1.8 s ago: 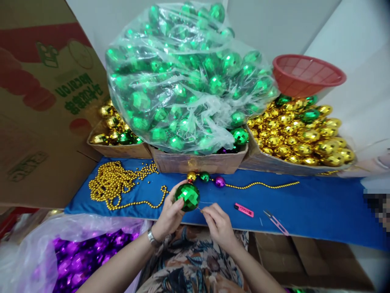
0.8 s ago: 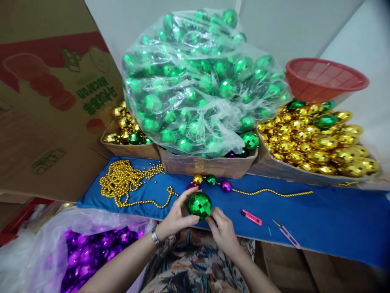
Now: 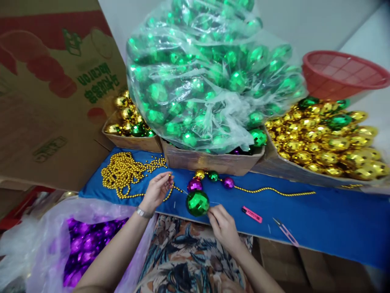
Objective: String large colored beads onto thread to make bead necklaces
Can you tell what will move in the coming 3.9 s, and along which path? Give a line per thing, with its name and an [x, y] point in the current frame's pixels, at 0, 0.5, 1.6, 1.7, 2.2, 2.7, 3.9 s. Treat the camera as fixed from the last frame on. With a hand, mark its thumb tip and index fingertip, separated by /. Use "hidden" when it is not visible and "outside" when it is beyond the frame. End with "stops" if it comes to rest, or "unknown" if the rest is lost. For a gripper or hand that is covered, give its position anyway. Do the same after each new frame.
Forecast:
large green faceted bead: [197, 203] [198, 200] [220, 204] [224, 207] [196, 195] [176, 187] [188, 189]
long needle with thread: [182, 190] [187, 189] [221, 193] [228, 187] [343, 186] [352, 189] outside
small gold spacer bead: [171, 177] [184, 185] hidden hidden hidden hidden hidden
left hand: [170, 175]/[172, 174] [183, 185]/[183, 182] [219, 193]/[223, 189] [222, 203]/[227, 191] [212, 210]/[220, 200] [184, 201]/[192, 190] [191, 195]/[192, 181]
right hand: [211, 213]/[206, 214] [212, 211]/[207, 212] [226, 202]/[220, 201] [230, 202]/[223, 201] [312, 207]/[300, 199] [326, 199]/[316, 192] outside

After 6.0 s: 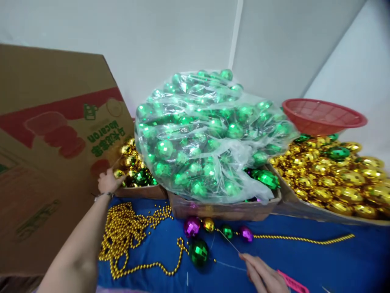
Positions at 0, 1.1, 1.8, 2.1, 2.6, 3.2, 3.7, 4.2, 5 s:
large gold faceted bead: [118, 174] [186, 234] [210, 262] [213, 269] [219, 277] [227, 283] [218, 278] [218, 275] [244, 289]
long needle with thread: [229, 242] [220, 275] [227, 282] [229, 288] [235, 288] [210, 265] [201, 253] [212, 260] [230, 273]
small gold spacer bead: hidden hidden hidden hidden hidden hidden [195, 245] [202, 254] hidden
left hand: [129, 173]/[115, 171] [174, 230]/[185, 224] [206, 275]/[201, 243] [214, 291]/[202, 248] outside/[213, 264] [158, 235]/[157, 239] [198, 253]/[199, 246] [208, 264]/[203, 252] [237, 288]/[232, 257]
right hand: [251, 269]/[241, 256] outside/[231, 290] outside/[228, 292] outside outside outside outside outside [249, 281]/[236, 272]

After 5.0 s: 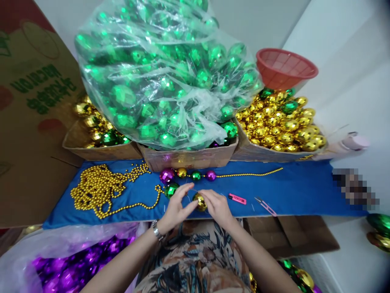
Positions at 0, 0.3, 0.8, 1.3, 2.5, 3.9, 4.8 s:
large gold faceted bead: [200, 202] [204, 205] [185, 202] [166, 199] stops
large green faceted bead: hidden hidden hidden hidden hidden [106, 137] [147, 171]
long needle with thread: [191, 195] [200, 181] [328, 162] hidden [248, 162] [210, 185] [175, 184]
left hand: [195, 201]/[193, 185] [209, 209]/[211, 195] [183, 201]/[184, 188] [152, 212]/[149, 197] [239, 144]/[242, 118] [108, 131]/[98, 131] [138, 172]/[142, 164]
right hand: [204, 197]/[196, 194] [208, 197]/[201, 198] [332, 165]/[323, 166] [300, 158]/[291, 160] [253, 185]/[246, 179] [216, 202]/[211, 194] [193, 195]/[187, 193]

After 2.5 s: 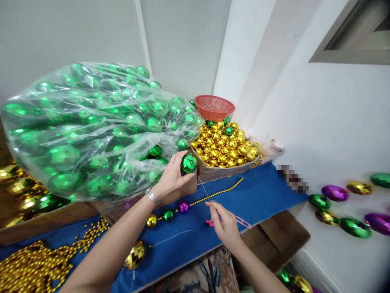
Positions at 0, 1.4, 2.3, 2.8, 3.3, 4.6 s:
large green faceted bead: hidden [45, 201] [98, 233] [119, 235] [129, 240] [133, 244]
long needle with thread: [204, 188] [176, 222] [138, 236] [149, 237] [154, 242] [156, 247]
left hand: [193, 174]/[189, 152] [48, 193]/[33, 195] [83, 240]/[93, 225] [119, 245]/[117, 219] [130, 252]/[127, 223] [135, 256]/[130, 227]
right hand: [212, 210]/[205, 205] [184, 241]/[178, 233] [159, 243]/[153, 242] [165, 238]/[160, 237] [164, 244]/[161, 244] [165, 249]/[160, 252]

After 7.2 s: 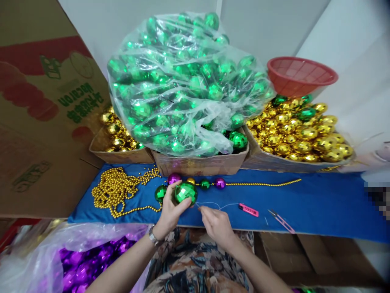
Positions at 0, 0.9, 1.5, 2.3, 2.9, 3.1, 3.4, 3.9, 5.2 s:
large green faceted bead: [185, 194] [199, 199] [191, 203] [199, 205] [208, 206] [214, 210] [201, 203] [186, 195] [182, 203]
long needle with thread: [198, 206] [189, 189] [180, 192] [189, 200] [212, 187] [224, 193] [270, 190] [346, 185] hidden
small gold spacer bead: hidden hidden [174, 186] [189, 199] hidden hidden hidden hidden [195, 202]
left hand: [189, 198]/[182, 185] [149, 182]/[148, 184] [173, 187]/[174, 183] [187, 196]/[187, 197] [210, 216]/[211, 195] [218, 219]/[219, 202] [207, 213]/[210, 204] [192, 205]/[196, 197] [124, 277]/[115, 269]
right hand: [205, 213]/[200, 215] [209, 211]/[208, 220] [205, 213]/[203, 220] [212, 212]/[206, 204] [214, 201]/[207, 197] [223, 207]/[215, 202] [343, 190]/[333, 189] [338, 183]/[331, 182] unknown

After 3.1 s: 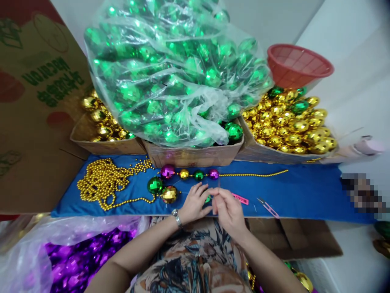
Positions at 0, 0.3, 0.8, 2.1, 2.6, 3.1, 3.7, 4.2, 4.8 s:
large green faceted bead: [207, 199] [195, 194] [179, 186] [175, 194] [175, 194] [175, 194] [175, 194] hidden hidden
large purple faceted bead: hidden hidden hidden hidden [138, 207] [158, 198] [158, 200] [175, 204] [173, 203]
long needle with thread: [219, 184] [263, 180] [330, 174] hidden [176, 211] [188, 204] stops
left hand: [211, 208]/[212, 192] [200, 203]/[203, 194] [185, 196]/[189, 188] [117, 267]/[107, 259] [129, 208]/[139, 194] [148, 192]/[162, 186] [151, 192]/[164, 185] [171, 205]/[175, 190] [170, 205]/[174, 189]
right hand: [217, 197]/[210, 193] [332, 179]/[323, 178] [323, 172]/[317, 171] unknown

